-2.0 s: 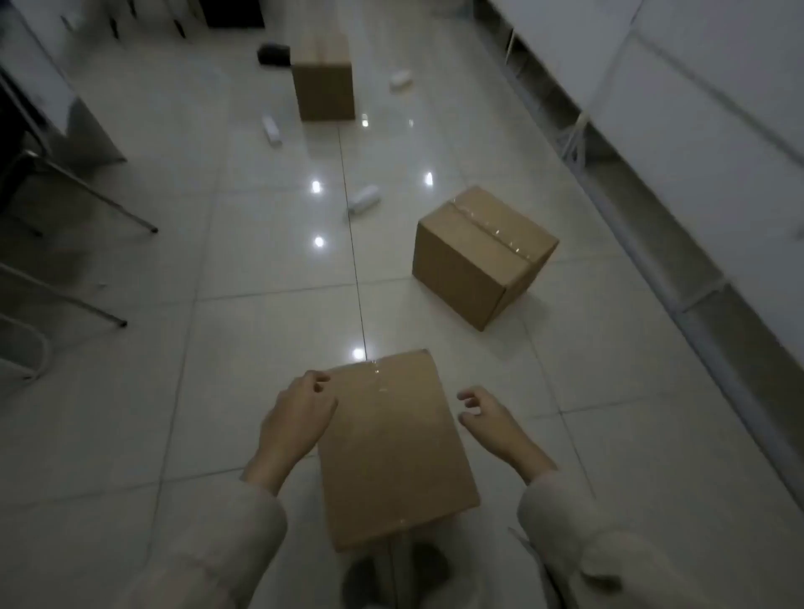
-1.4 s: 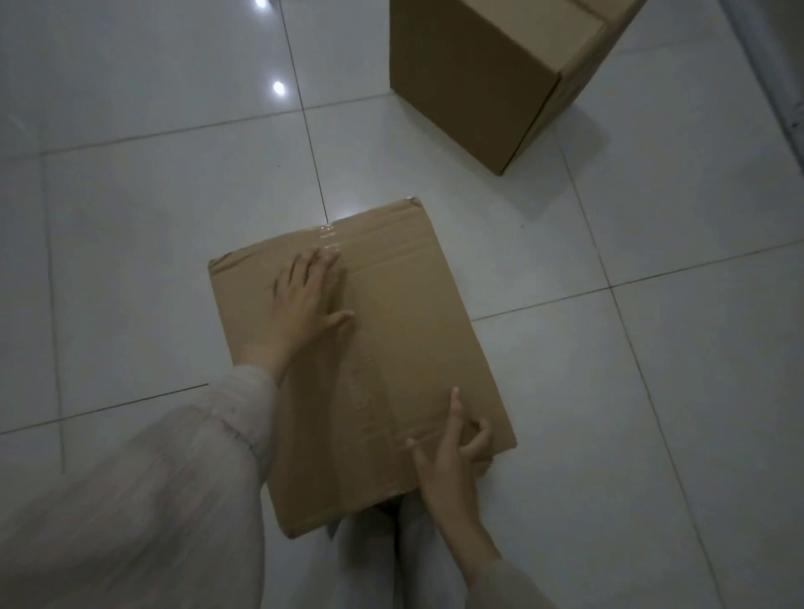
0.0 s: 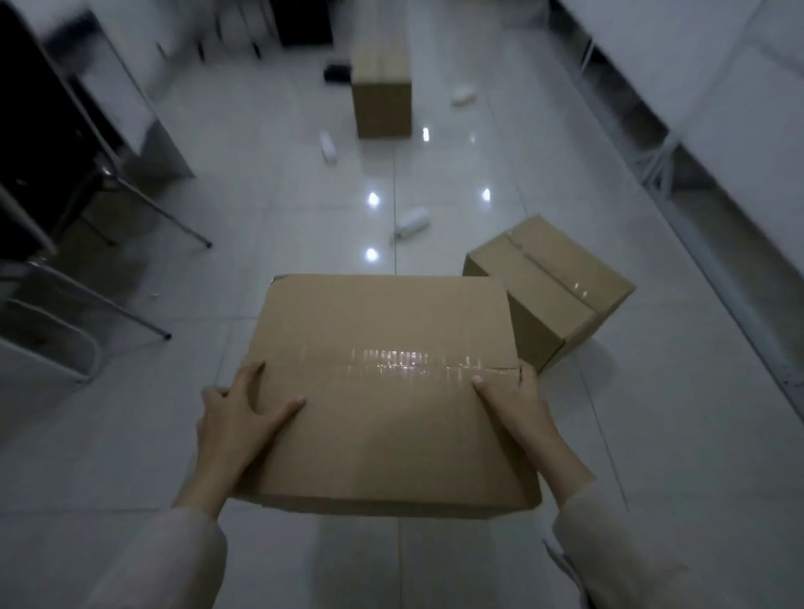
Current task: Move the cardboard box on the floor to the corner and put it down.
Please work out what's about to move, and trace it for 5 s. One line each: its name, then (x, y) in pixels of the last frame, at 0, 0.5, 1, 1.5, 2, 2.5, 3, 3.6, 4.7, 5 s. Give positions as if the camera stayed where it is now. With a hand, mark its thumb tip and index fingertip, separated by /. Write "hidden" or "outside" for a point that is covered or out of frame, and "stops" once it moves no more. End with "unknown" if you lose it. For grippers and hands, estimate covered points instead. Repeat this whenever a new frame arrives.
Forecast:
large taped cardboard box: (389, 392) outside outside outside outside outside outside outside outside (97, 34)
left hand: (303, 393)/(260, 360) outside outside outside outside outside outside outside outside (79, 34)/(68, 39)
right hand: (476, 373)/(502, 359) outside outside outside outside outside outside outside outside (102, 10)/(104, 14)

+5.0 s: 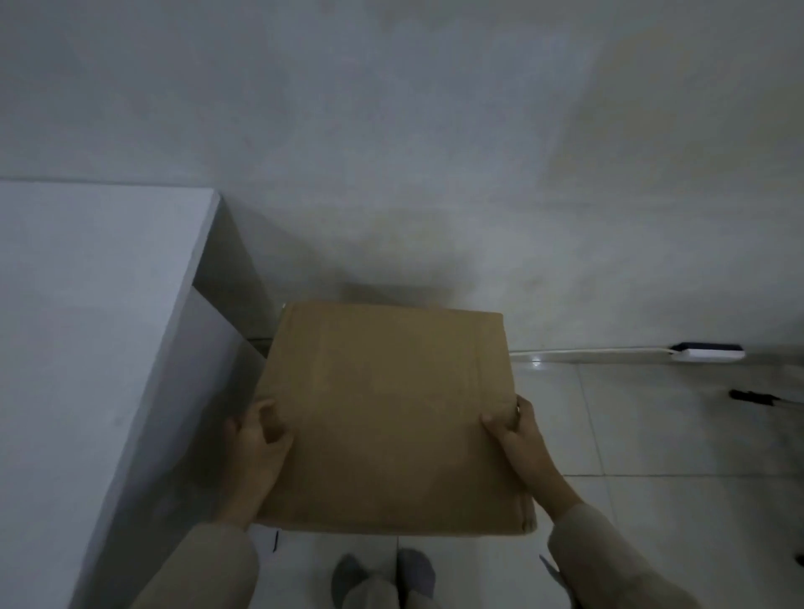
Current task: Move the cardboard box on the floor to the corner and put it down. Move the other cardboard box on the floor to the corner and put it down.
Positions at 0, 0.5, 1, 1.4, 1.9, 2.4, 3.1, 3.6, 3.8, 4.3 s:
large taped cardboard box: (392, 417) (371, 413) (353, 400) (358, 410) stops
left hand: (286, 434)/(271, 405) (306, 435)/(288, 419) (328, 428)/(309, 403) (359, 388)/(349, 377) (463, 273)/(483, 258) outside unknown
right hand: (483, 415)/(508, 393) (431, 412)/(449, 394) (414, 400)/(436, 383) (425, 389)/(432, 374) (563, 283)/(543, 273) unknown

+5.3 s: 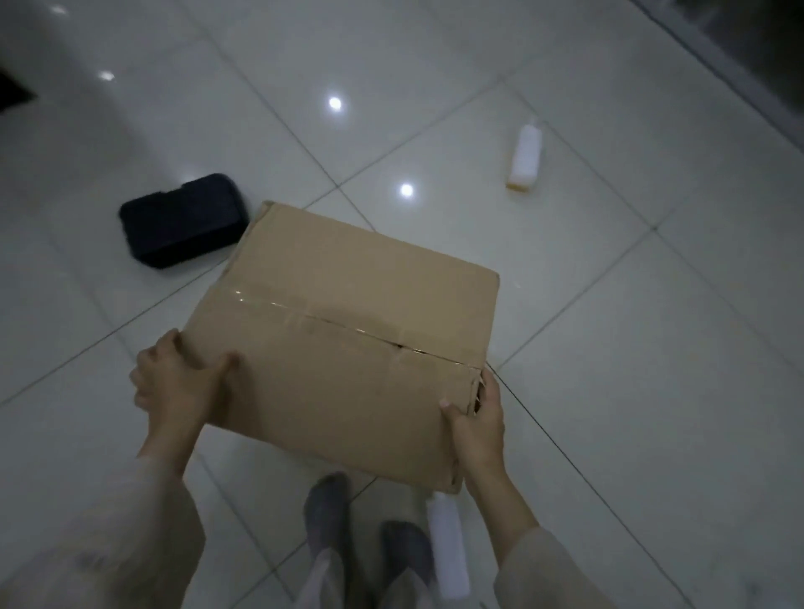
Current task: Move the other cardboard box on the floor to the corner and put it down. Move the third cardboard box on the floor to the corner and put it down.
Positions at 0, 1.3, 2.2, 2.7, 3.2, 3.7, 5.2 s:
cardboard box with split seam: (345, 342) outside outside outside stops
left hand: (219, 360)/(156, 340) outside outside unknown
right hand: (435, 404)/(464, 361) outside outside unknown

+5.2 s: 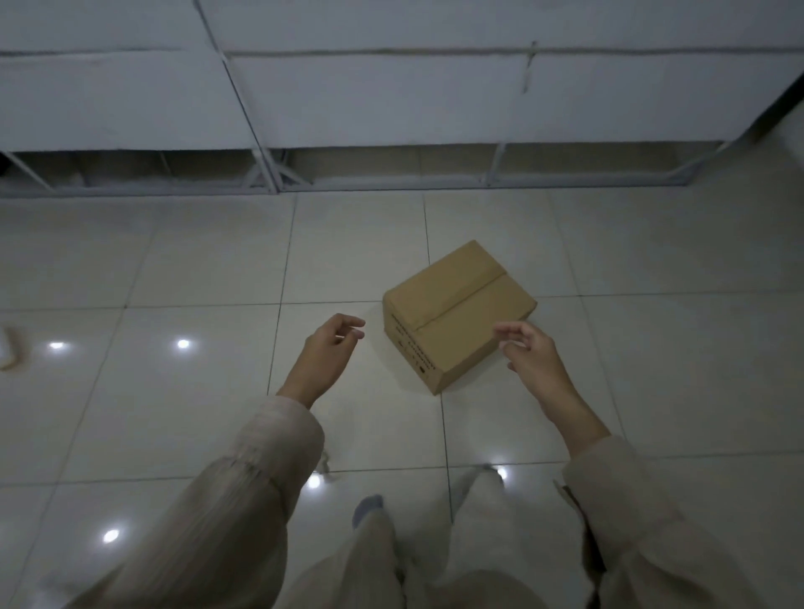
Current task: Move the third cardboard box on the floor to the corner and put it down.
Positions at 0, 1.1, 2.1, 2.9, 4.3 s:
cardboard box with printed side: (457, 314) (440, 362) (359, 335) outside outside
left hand: (358, 325)/(368, 318) (434, 317)/(404, 322) (375, 323)/(322, 352) outside unknown
right hand: (506, 338)/(495, 323) (494, 287)/(500, 268) (457, 237)/(461, 219) outside unknown

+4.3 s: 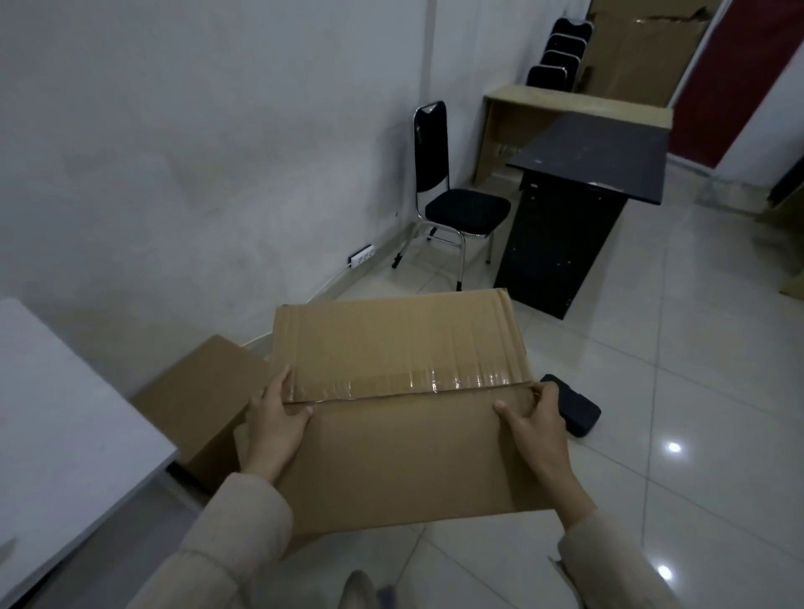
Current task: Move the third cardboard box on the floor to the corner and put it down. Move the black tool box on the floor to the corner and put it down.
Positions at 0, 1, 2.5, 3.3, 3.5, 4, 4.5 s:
cardboard box with printed side: (408, 408) (346, 260) (324, 352) (317, 351) stops
left hand: (310, 404)/(288, 364) (308, 249)/(283, 243) (299, 344)/(291, 345) (388, 302)/(390, 299) (434, 303)/(437, 298) (542, 333)/(544, 332) (549, 384)/(540, 382)
right hand: (496, 398)/(523, 386) (390, 214)/(399, 205) (366, 317)/(361, 308) (440, 304)/(436, 297) (492, 313)/(488, 306) (592, 369)/(593, 363) (583, 412)/(596, 420)

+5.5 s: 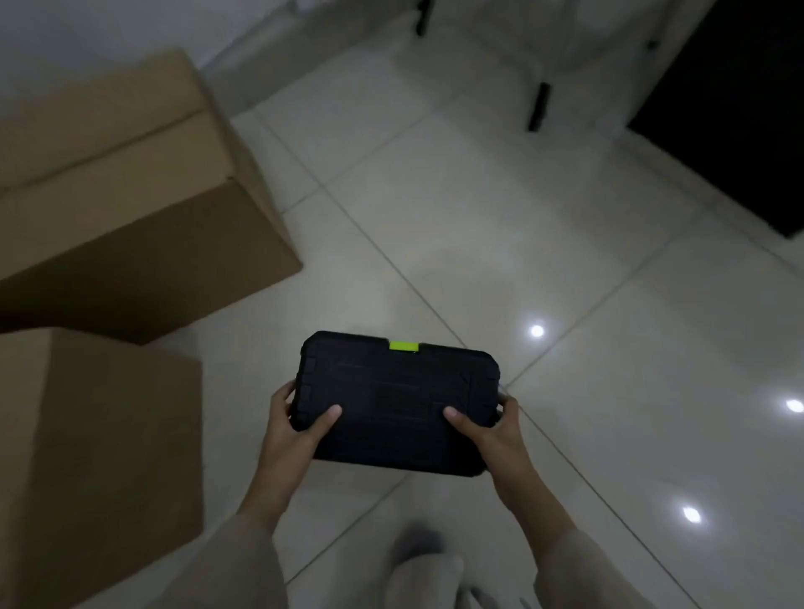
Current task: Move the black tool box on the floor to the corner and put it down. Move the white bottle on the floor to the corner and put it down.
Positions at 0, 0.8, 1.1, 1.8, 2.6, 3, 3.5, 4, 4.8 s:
black tool box: (396, 402) (292, 401) (309, 403) (309, 403) hidden hidden hidden hidden hidden
left hand: (328, 408)/(296, 380) (239, 435)/(223, 418) (125, 419)/(148, 384) unknown
right hand: (434, 412)/(469, 391) (336, 392)/(336, 369) (338, 376)/(323, 349) unknown

